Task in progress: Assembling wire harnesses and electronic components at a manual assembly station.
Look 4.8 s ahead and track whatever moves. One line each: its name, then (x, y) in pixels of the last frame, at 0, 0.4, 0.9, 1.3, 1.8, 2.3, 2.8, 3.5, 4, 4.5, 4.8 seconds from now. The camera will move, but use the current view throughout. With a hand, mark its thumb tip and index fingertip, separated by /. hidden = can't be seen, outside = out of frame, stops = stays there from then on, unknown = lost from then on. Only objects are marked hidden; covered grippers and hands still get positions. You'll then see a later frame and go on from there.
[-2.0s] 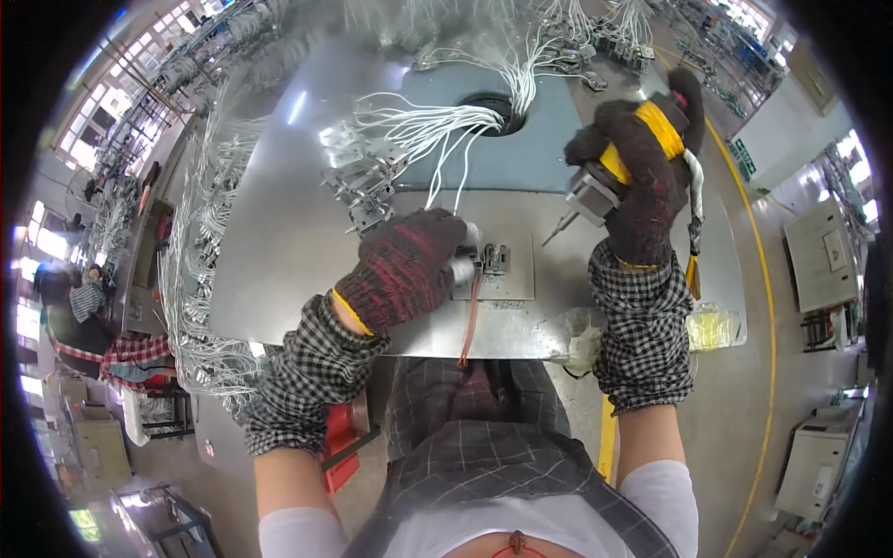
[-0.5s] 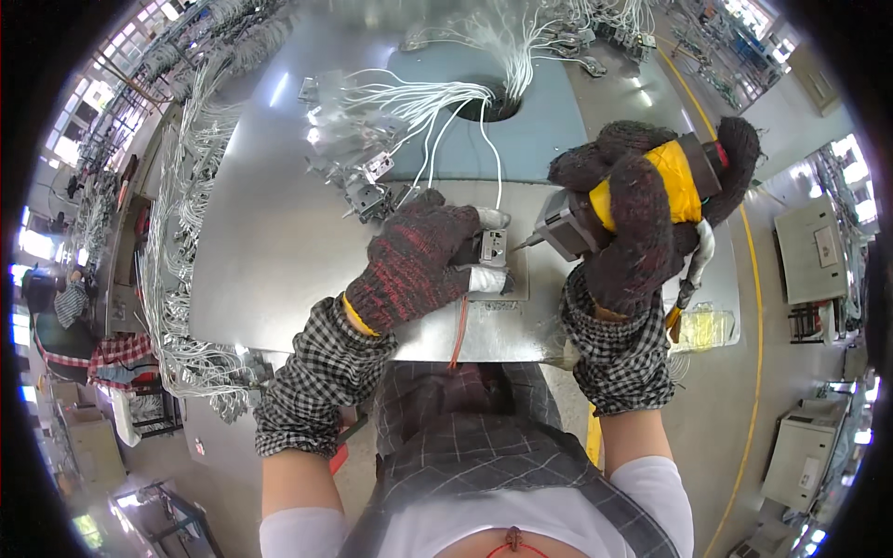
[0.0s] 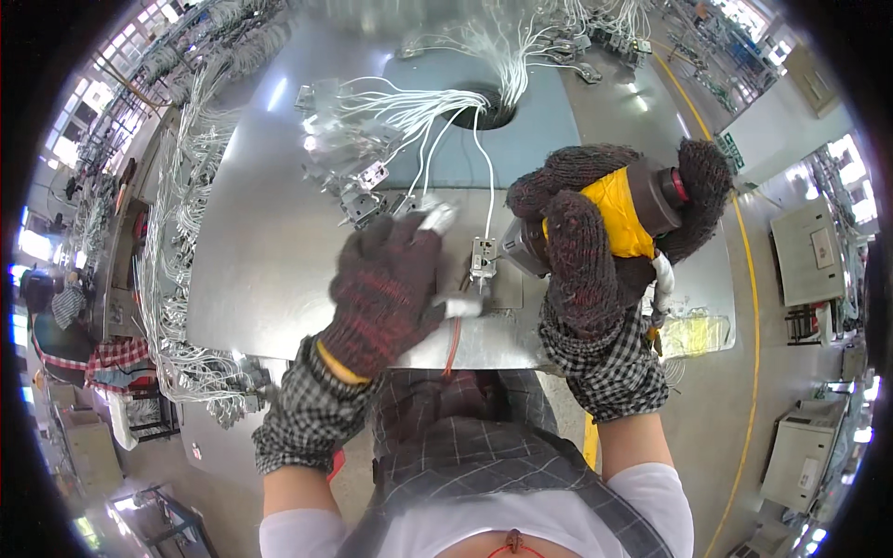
electric screwdriver with yellow tape: (603, 216) (600, 211) (617, 208) (609, 217) (597, 219) (648, 203) (633, 204) (610, 213) (614, 226) (592, 218) (592, 216)
metal component with white wire: hidden (428, 267) (487, 253) (482, 256) (481, 260) (481, 260) hidden hidden hidden hidden hidden
metal component with white wire: hidden (397, 213) (397, 213) (397, 213) (417, 221) (442, 230) (473, 244) (482, 254) (499, 261) (488, 259) (485, 261)
left hand: (468, 296)/(456, 226) (431, 292)/(441, 239) (497, 287)/(484, 231) (495, 287)/(484, 232) (421, 236)/(419, 191) (478, 257)/(470, 204) (491, 275)/(480, 232) (495, 284)/(490, 230) (520, 289)/(505, 239) (514, 282)/(503, 234) (474, 254)/(466, 209)
right hand: (560, 207)/(655, 139) (573, 195)/(655, 125) (593, 184)/(709, 130) (573, 212)/(693, 133) (595, 192)/(687, 145) (665, 181)/(737, 137) (662, 193)/(741, 140) (582, 194)/(698, 138) (591, 202)/(666, 153) (584, 178)/(680, 136) (567, 188)/(655, 140)

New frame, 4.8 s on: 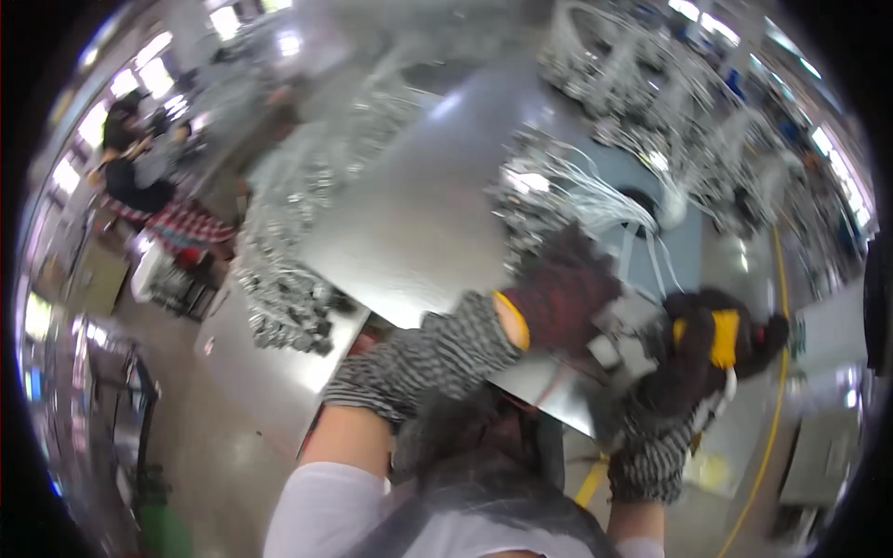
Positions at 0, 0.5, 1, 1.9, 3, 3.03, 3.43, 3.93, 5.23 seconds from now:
electric screwdriver with yellow tape: (705, 338) (710, 336) (716, 334) (710, 333) (722, 335) (721, 335) (708, 306) (715, 340) (751, 348)
metal component with white wire: hidden hidden hidden (579, 281) (604, 327) (604, 329) (607, 333) (606, 331) (665, 340)
left hand: (602, 328)/(614, 291) (554, 248)/(569, 226) (554, 242)/(568, 219) (575, 312)/(599, 278) (613, 369)/(609, 314) (614, 370)/(608, 315) (612, 371)/(616, 317) (610, 370)/(612, 315) (603, 366)/(624, 310)
right hand: (702, 311)/(762, 303) (718, 318)/(771, 306) (703, 310)/(777, 302) (704, 312)/(771, 299) (726, 314)/(795, 309) (722, 312)/(792, 302) (697, 302)/(771, 282) (709, 324)/(777, 310) (761, 324)/(812, 327)

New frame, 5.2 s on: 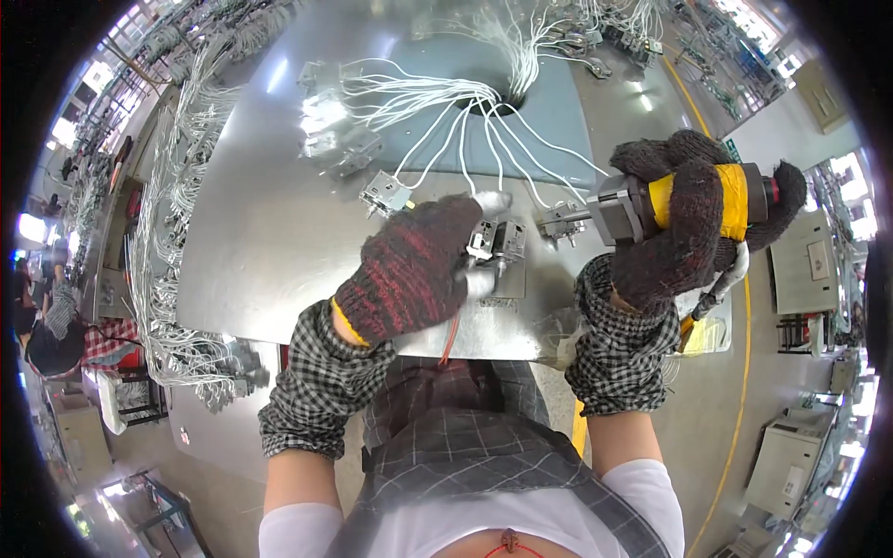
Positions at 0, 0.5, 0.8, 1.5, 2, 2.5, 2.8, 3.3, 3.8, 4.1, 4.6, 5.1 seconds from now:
electric screwdriver with yellow tape: (681, 202) (653, 197) (625, 207) (615, 214) (668, 206) (640, 213) (634, 214) (637, 219) (621, 220) (620, 205) (619, 204) (671, 206)
metal component with white wire: hidden hidden hidden (459, 257) (462, 236) (481, 239) (483, 238) (481, 240) (488, 242) stops
metal component with white wire: hidden hidden hidden hidden hidden hidden hidden hidden hidden hidden (428, 174) (508, 229)
left hand: (497, 284)/(494, 209) (507, 277)/(482, 219) (502, 277)/(485, 217) (482, 292)/(472, 218) (489, 271)/(476, 208) (503, 280)/(487, 212) (489, 275)/(482, 215) (490, 277)/(485, 213) (501, 278)/(483, 211) (389, 218)/(383, 174) (439, 188)/(411, 141) (507, 264)/(510, 193)
right hand: (682, 167)/(761, 152) (648, 171)/(743, 144) (608, 182)/(718, 144) (597, 191)/(718, 147) (687, 179)/(768, 160) (651, 193)/(738, 155) (631, 187)/(737, 148) (640, 197)/(737, 168) (640, 209)/(677, 159) (550, 188)/(677, 133) (555, 187)/(662, 130) (685, 172)/(760, 164)

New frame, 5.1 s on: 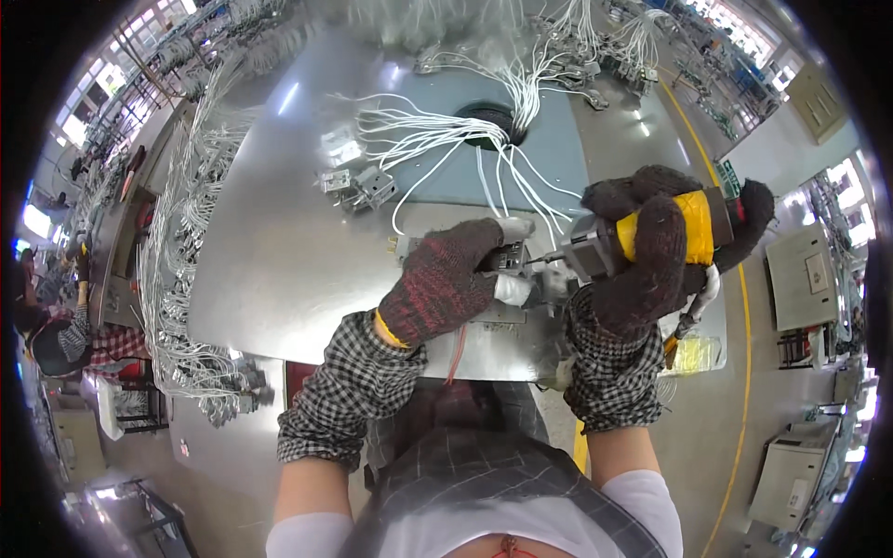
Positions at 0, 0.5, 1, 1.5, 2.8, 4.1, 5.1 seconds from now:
electric screwdriver with yellow tape: (656, 233) (599, 232) (601, 236) (647, 228) (615, 234) (611, 242) (669, 234)
metal component with white wire: (406, 248) (406, 248) (448, 253) (490, 259) (486, 262) (494, 272) (494, 272)
metal component with white wire: (509, 258) (497, 271) (545, 289) (545, 289) (545, 289) hidden hidden
metal component with white wire: hidden hidden hidden hidden hidden (462, 250) (498, 262)
left hand: (509, 291)/(511, 225) (497, 295)/(496, 245) (434, 279)/(439, 246) (507, 276)/(505, 235) (496, 297)/(486, 246) (461, 272)/(463, 208) (513, 304)/(506, 234)
right hand: (665, 202)/(740, 187) (564, 216)/(667, 162) (591, 227)/(640, 180) (643, 208)/(729, 183) (597, 214)/(701, 167) (630, 227)/(654, 182) (680, 209)/(752, 183)

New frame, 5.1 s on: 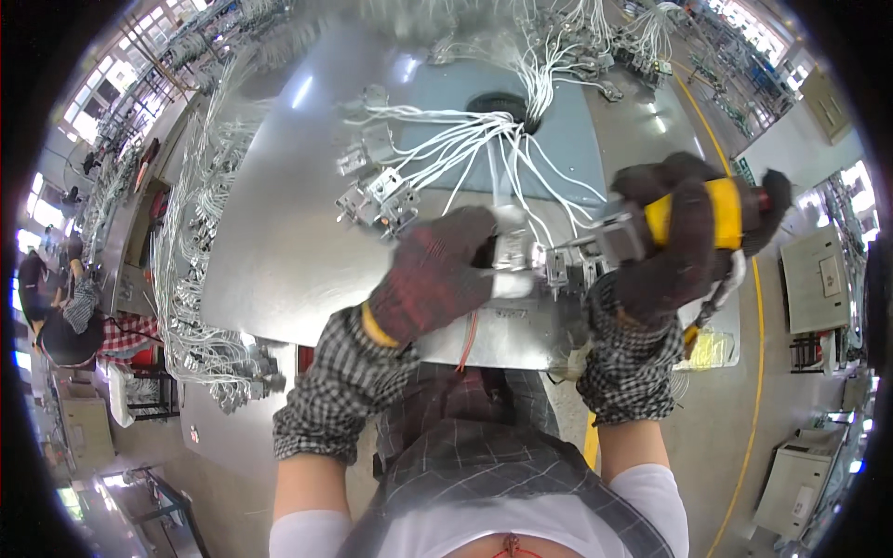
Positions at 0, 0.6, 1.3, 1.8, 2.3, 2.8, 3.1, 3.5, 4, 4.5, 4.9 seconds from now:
electric screwdriver with yellow tape: (681, 220) (666, 221) (628, 217) (600, 234) (616, 223) (662, 216) (616, 224) (617, 220) (686, 218) (623, 215) (624, 239)
metal component with white wire: (511, 248) (532, 251) (538, 266) hidden hidden hidden hidden hidden hidden hidden hidden
metal component with white wire: hidden hidden hidden hidden (463, 258) (498, 247) (504, 258) (501, 259) hidden hidden hidden
left hand: (525, 291)/(518, 221) (547, 287)/(533, 225) (520, 291)/(504, 233) (432, 267)/(441, 243) (473, 291)/(477, 234) (519, 288)/(505, 227) (514, 295)/(501, 237) (385, 200)/(427, 173) (519, 286)/(518, 231) (506, 273)/(502, 230) (468, 289)/(471, 237)
right hand: (692, 194)/(764, 171) (680, 191)/(762, 176) (613, 190)/(711, 155) (540, 225)/(633, 174) (565, 205)/(685, 156) (688, 203)/(764, 166) (588, 207)/(702, 161) (610, 207)/(677, 153) (697, 193)/(741, 169) (609, 188)/(714, 154) (639, 219)/(646, 178)

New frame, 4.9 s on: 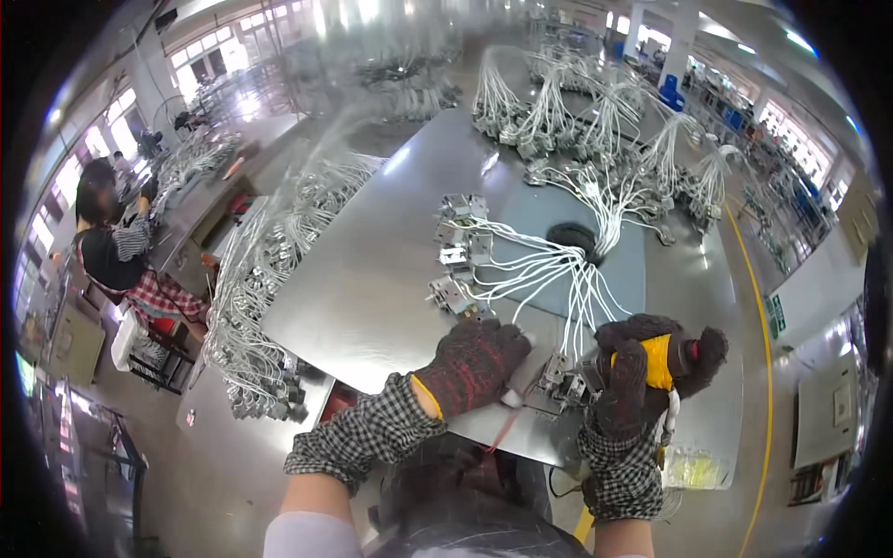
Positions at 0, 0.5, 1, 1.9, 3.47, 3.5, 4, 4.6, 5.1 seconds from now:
electric screwdriver with yellow tape: (650, 361) (663, 348) (657, 338) (651, 346) (647, 344) (648, 345) (649, 347) (680, 344) (658, 346)
metal component with white wire: hidden hidden hidden (526, 329) (558, 361) (558, 361) (558, 361) (558, 361) hidden
metal component with white wire: hidden hidden hidden hidden (483, 333) (483, 333) (508, 337) (538, 354) (551, 365)
left hand: (512, 382)/(527, 340) (542, 385)/(554, 329) (553, 388)/(558, 339) (518, 350)/(528, 314) (466, 335)/(475, 300) (465, 338)/(476, 303) (510, 357)/(525, 293) (551, 397)/(559, 336) (554, 403)/(555, 347)
right hand: (664, 347)/(676, 315) (667, 335)/(702, 301) (656, 322)/(726, 299) (662, 340)/(698, 299) (622, 329)/(712, 299) (619, 328)/(713, 300) (654, 335)/(728, 308) (688, 320)/(754, 304) (655, 330)/(727, 304)

